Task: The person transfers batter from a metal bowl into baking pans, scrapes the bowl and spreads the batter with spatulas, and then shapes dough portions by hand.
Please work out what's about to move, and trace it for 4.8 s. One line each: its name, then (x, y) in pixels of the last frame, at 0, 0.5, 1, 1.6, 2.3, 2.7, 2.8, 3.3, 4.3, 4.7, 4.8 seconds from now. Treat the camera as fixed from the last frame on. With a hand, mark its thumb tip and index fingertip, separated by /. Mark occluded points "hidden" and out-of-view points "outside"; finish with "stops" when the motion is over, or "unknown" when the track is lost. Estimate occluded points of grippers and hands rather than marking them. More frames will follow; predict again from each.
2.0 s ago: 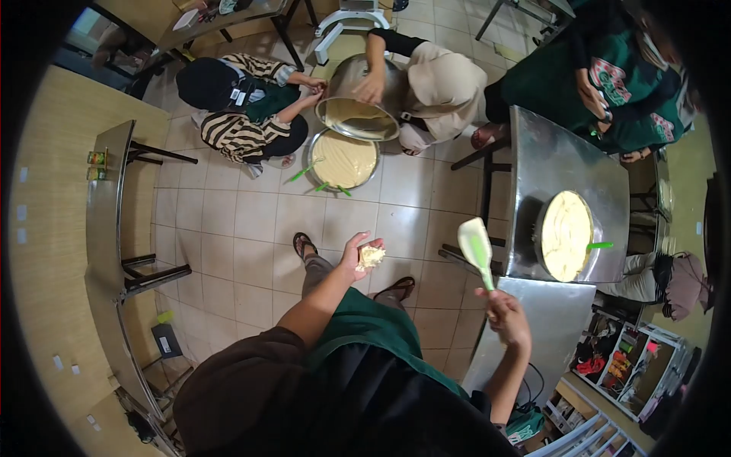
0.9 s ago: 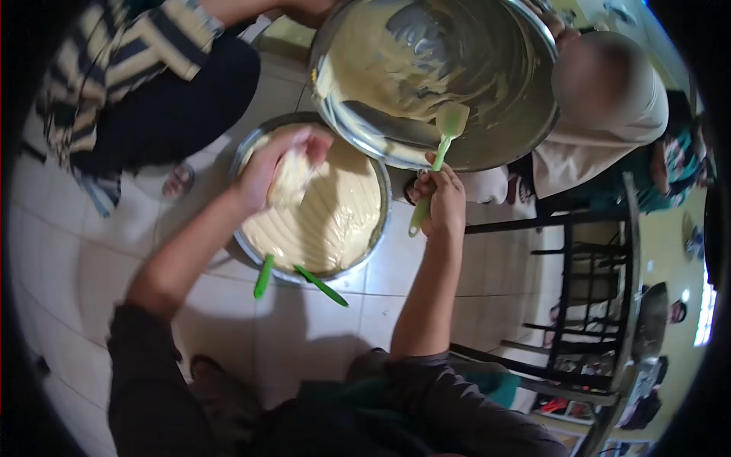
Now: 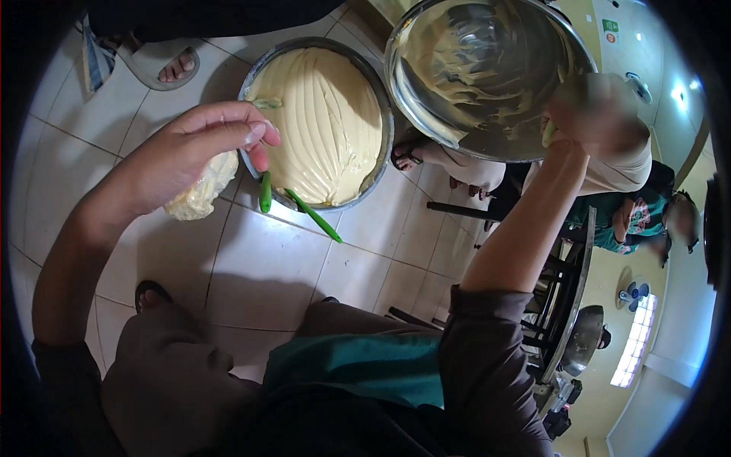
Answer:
pale green spatula: (549, 130) (532, 138) (551, 98) (477, 89) (501, 84) (471, 34) (492, 39) (516, 38) (469, 49) (505, 85) (503, 44)
batter-covered crumpled plastic: (203, 186) (232, 194) (215, 207) (260, 245) (240, 247) (222, 243) (229, 246) (234, 241) (210, 241) (126, 257) (115, 266)
left hand: (259, 126)/(277, 144) (288, 144)/(300, 158) (269, 151)/(284, 165) (298, 206)/(305, 216) (273, 203)/(272, 211) (252, 198)/(253, 209) (259, 202)/(259, 212) (264, 195)/(267, 203) (234, 191)/(242, 198) (140, 194)/(152, 203) (124, 203)/(138, 209)
right hand: (554, 101)/(554, 99) (533, 134)/(527, 131) (553, 73)/(547, 65) (484, 58)/(476, 54) (501, 71)/(495, 69) (476, 25)/(474, 26) (488, 40)/(484, 38) (510, 33)/(502, 31) (473, 47)/(468, 56) (500, 73)/(499, 73) (499, 41)/(498, 42)

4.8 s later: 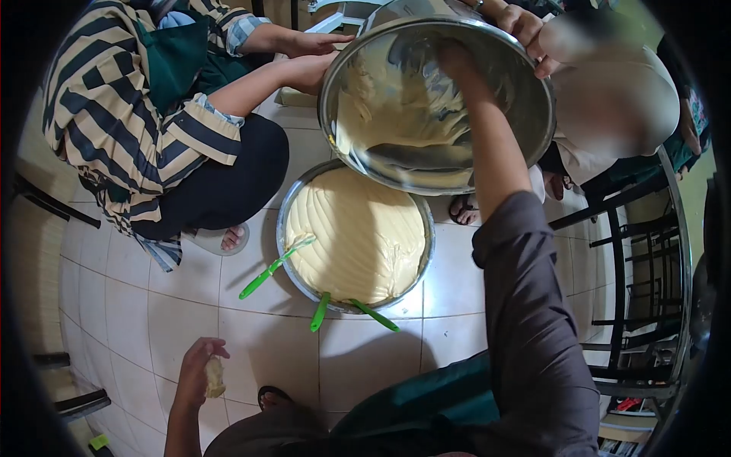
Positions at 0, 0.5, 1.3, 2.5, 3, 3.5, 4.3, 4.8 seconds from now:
pale green spatula: (440, 57) (437, 69) (469, 95) (492, 139) (484, 173) (413, 189) (515, 135) (485, 134)
batter-covered crumpled plastic: (214, 377) (220, 381) (299, 317) (270, 366) (269, 364) (276, 367) (266, 364) (261, 363)
left hand: (210, 346)/(223, 347) (224, 354)/(232, 354) (301, 286)/(311, 290) (279, 336)/(293, 341) (277, 335)/(292, 341) (284, 338)/(299, 343) (273, 336)/(287, 339) (265, 335)/(279, 337)
right hand: (433, 59)/(435, 58) (431, 59)/(432, 54) (462, 96)/(463, 97) (480, 136)/(485, 144) (493, 185)/(496, 191) (428, 210)/(436, 213) (501, 158)/(510, 159) (475, 155)/(482, 154)

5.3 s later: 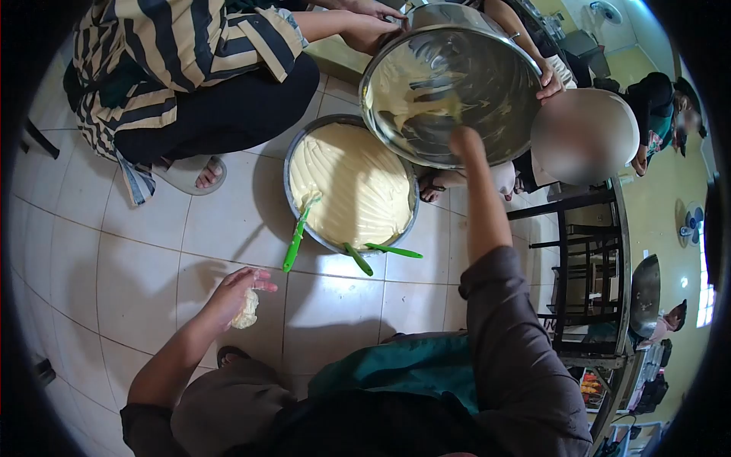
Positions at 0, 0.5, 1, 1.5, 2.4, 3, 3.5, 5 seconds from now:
pale green spatula: (458, 121) (433, 117) (424, 168) (487, 119) (465, 58) (447, 81) (483, 79) (462, 69)
batter-covered crumpled plastic: (246, 310) (246, 304) (245, 307) (235, 315) (197, 320) (198, 317) (197, 320) (190, 333)
left hand: (255, 274)/(267, 279) (254, 269)/(266, 271) (255, 273)/(267, 275) (241, 277)/(252, 281) (195, 281)/(205, 284) (196, 278)/(206, 282) (195, 280)/(203, 283) (188, 293)/(194, 295)
right hand: (452, 138)/(452, 136) (439, 133)/(441, 137) (426, 206)/(437, 181) (486, 115)/(486, 117) (462, 52)/(463, 47) (457, 70)/(463, 71) (473, 78)/(477, 76) (454, 63)/(452, 61)

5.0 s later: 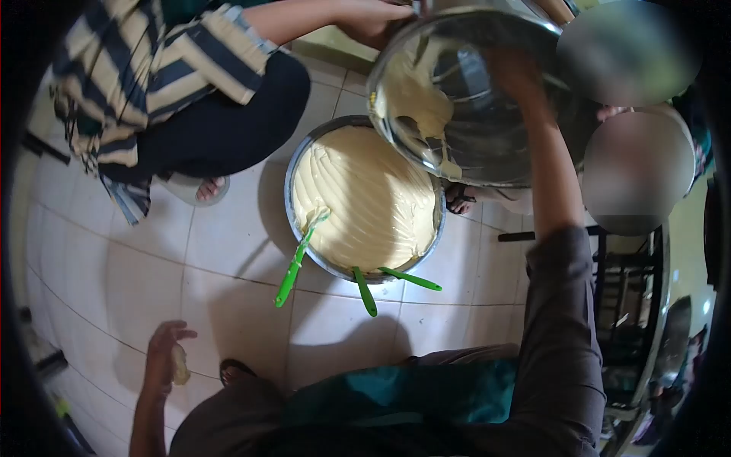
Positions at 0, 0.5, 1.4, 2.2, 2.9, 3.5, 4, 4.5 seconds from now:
pale green spatula: (497, 63) (464, 32) (465, 50) (478, 72) (459, 104) (409, 65) (391, 98) (426, 94)
batter-covered crumpled plastic: (178, 364) (178, 360) (192, 415) (192, 444) (209, 431) (211, 432) (204, 434) (210, 436)
left hand: (175, 328)/(184, 326) (173, 319)/(181, 317) (174, 376)/(182, 368) (165, 412)/(169, 397) (184, 395)/(195, 385) (185, 393)/(197, 382) (177, 400)/(186, 381) (182, 403)/(193, 389)
right hand: (488, 56)/(485, 52) (460, 21)/(459, 15) (475, 23)/(478, 16) (471, 68)/(470, 66) (440, 115)/(430, 114) (400, 95)/(390, 97) (381, 97)/(377, 100) (397, 113)/(394, 105)

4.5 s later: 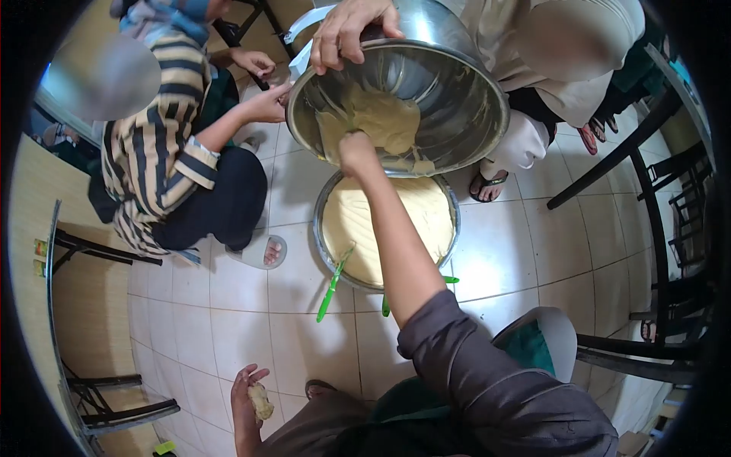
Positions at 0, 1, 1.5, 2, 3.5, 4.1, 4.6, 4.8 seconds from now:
pale green spatula: (348, 131) (355, 178) (358, 199) (400, 177) (412, 159) (427, 100) (430, 98) (407, 99)
batter-covered crumpled plastic: (260, 401) (256, 404) (257, 405) (258, 387) (370, 329) (357, 331) (347, 333) (379, 310)
round metal basin of batter: (386, 224) (386, 224) (386, 224) (386, 224) (369, 234) (358, 245) (358, 245) (372, 231)
left hand: (242, 374)/(254, 369) (239, 377)/(249, 369) (238, 376)/(248, 369) (248, 355)/(256, 348) (379, 299)/(381, 296) (293, 354)/(295, 355) (351, 303)/(359, 304) (366, 281)/(373, 283)
right hand: (334, 157)/(334, 151) (350, 206)/(349, 214) (352, 227)/(355, 235) (411, 203)/(408, 212) (421, 164)/(424, 158) (427, 108)/(430, 100) (432, 105)/(437, 93) (413, 107)/(420, 100)

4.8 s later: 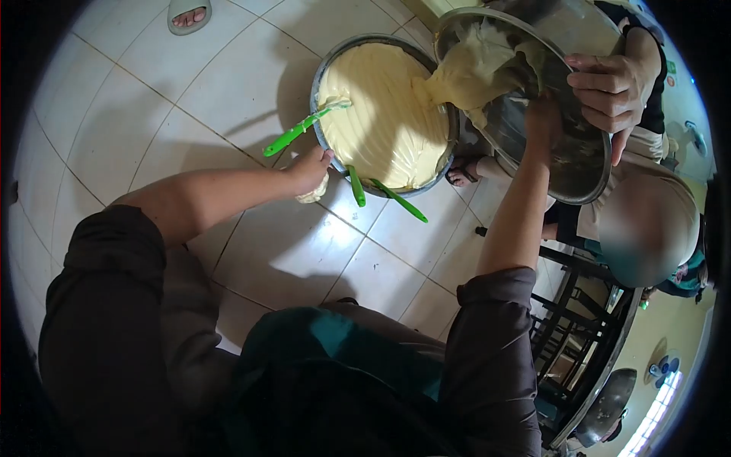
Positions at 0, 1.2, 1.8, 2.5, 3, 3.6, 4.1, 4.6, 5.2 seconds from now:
pale green spatula: (539, 87) (484, 95) (514, 121) (452, 126) (504, 104) (480, 109) (486, 131) (452, 141) (463, 110)
left hand: (330, 151)/(328, 159) (496, 6)/outside (488, 11)/(498, 6) (506, 13)/(515, 6) (514, 22)/(525, 15) (504, 20)/(512, 12) (507, 24)/(517, 18) (516, 29)/(527, 22) (515, 26)/(526, 19)
right hand: (538, 96)/(540, 97) (499, 116)/(496, 110) (498, 137)/(499, 136) (464, 147)/(457, 145) (501, 123)/(499, 120) (487, 131)/(484, 133) (485, 148)/(481, 152) (457, 156)/(450, 170) (468, 109)/(479, 116)

